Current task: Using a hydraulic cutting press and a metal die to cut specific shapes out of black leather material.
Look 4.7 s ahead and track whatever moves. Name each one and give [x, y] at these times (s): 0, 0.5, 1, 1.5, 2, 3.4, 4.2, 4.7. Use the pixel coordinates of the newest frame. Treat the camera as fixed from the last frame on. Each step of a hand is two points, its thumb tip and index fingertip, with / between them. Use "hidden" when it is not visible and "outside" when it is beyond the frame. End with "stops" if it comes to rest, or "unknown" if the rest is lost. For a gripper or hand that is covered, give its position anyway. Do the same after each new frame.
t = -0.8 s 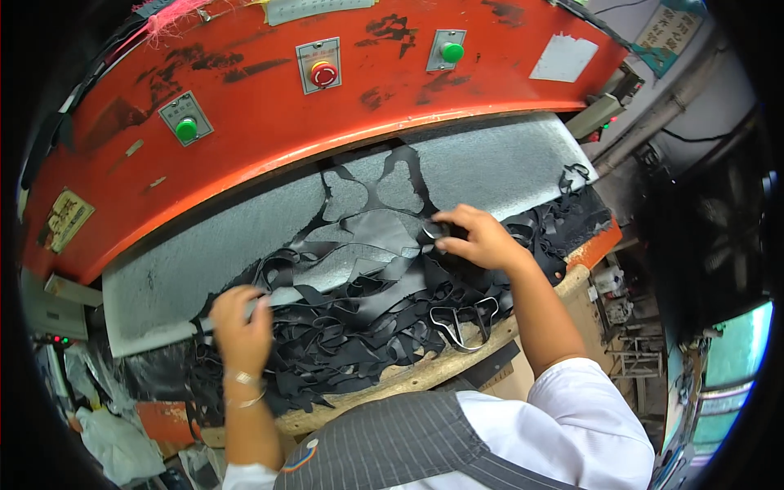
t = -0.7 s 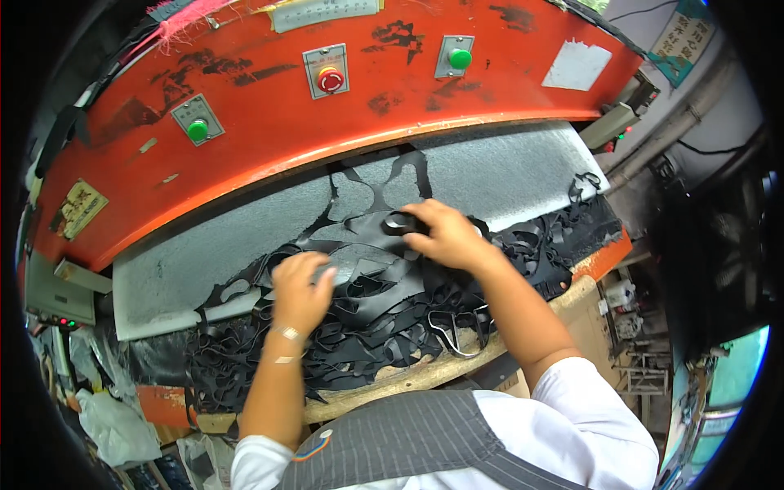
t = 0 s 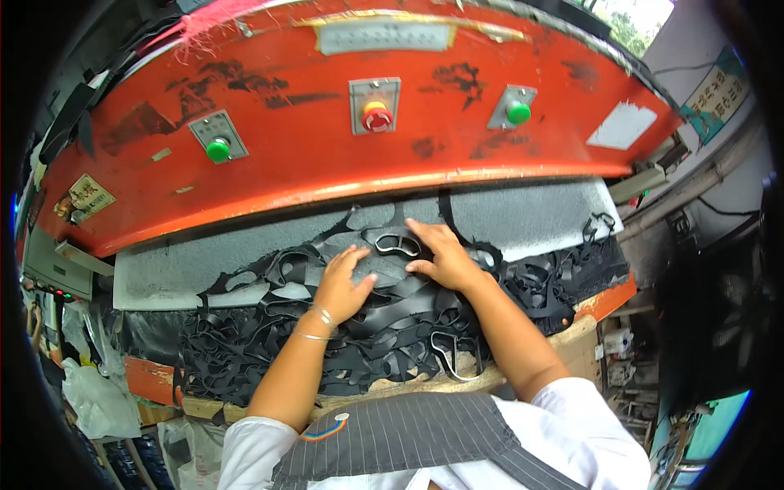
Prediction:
small curved metal die: [397, 245] [395, 240] [393, 234] [390, 229] hidden [330, 222] stops
black leather sheet with cutouts: [386, 239] [393, 284] [393, 284] [393, 284] [380, 241] [381, 253] stops
pile of black leather scraps: [368, 343] [368, 343] [368, 343] [368, 343] [392, 330] [376, 338] stops
sliding press table with grey cutting board: [368, 257] [367, 295] [375, 279] [380, 241] [380, 241] [380, 241] [362, 279] [360, 263]
left hand: [370, 274]/[363, 251] [258, 224]/[252, 243] [357, 372]/[353, 367] [350, 295]/[349, 275] [342, 352]/[338, 345] [326, 267]/[314, 252] [390, 407]/[384, 398] [372, 360]/[363, 357]
right hand: [413, 263]/[416, 221] [567, 154]/[597, 142] [387, 372]/[382, 363] [385, 262]/[394, 232] [437, 350]/[436, 328] [397, 197]/[407, 156] [410, 413]/[399, 389] [395, 301]/[395, 279]

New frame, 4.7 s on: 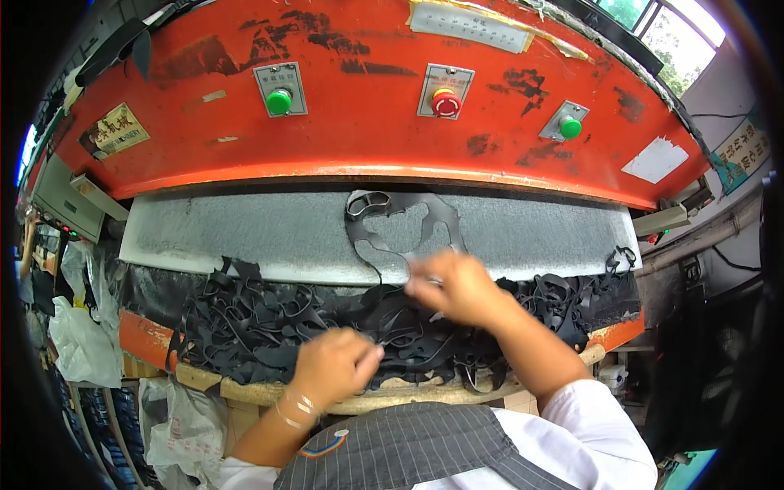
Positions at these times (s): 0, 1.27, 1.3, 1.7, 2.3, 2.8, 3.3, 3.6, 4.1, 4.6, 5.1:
small curved metal die: [368, 203] [368, 203] [368, 203] hidden hidden hidden [362, 170] [513, 293] [448, 383] [529, 331] [488, 328]
large angular metal die: [478, 377] [478, 377] [478, 377] [478, 377] [478, 377] [478, 377] [478, 377] [478, 377] [478, 377] [492, 324] [497, 298]
black leather sheet with cutouts: [404, 230] [404, 230] [404, 230] [404, 230] [404, 230] [404, 230] [404, 230] [404, 230] [410, 206] [361, 214] [289, 226]
pile of black leather scraps: [380, 325] [380, 325] [380, 325] [380, 325] [380, 325] [380, 325] [380, 325] [380, 325] [427, 290] [206, 258] [168, 309]
sliding press table with grey cutting board: [380, 245] [380, 245] [380, 245] [380, 245] [391, 271] [393, 257] [493, 234] stops
left hand: [378, 355]/[368, 352] [320, 217]/[316, 209] [298, 186]/[297, 185] [304, 272]/[292, 278] [350, 377]/[346, 364] [364, 384]/[355, 370] [378, 367]/[370, 304] [370, 339]/[363, 301] [369, 291]/[359, 270] [137, 167]/[140, 149] [320, 285]/[329, 233]
right hand: [411, 298]/[413, 276] [520, 161]/[545, 139] [557, 144]/[585, 128] [550, 216]/[551, 203] [397, 391]/[397, 369] [401, 380]/[403, 364] [355, 179]/[369, 164] [464, 317]/[464, 284] [407, 378]/[421, 354] [466, 332]/[475, 297] [464, 332]/[476, 313]

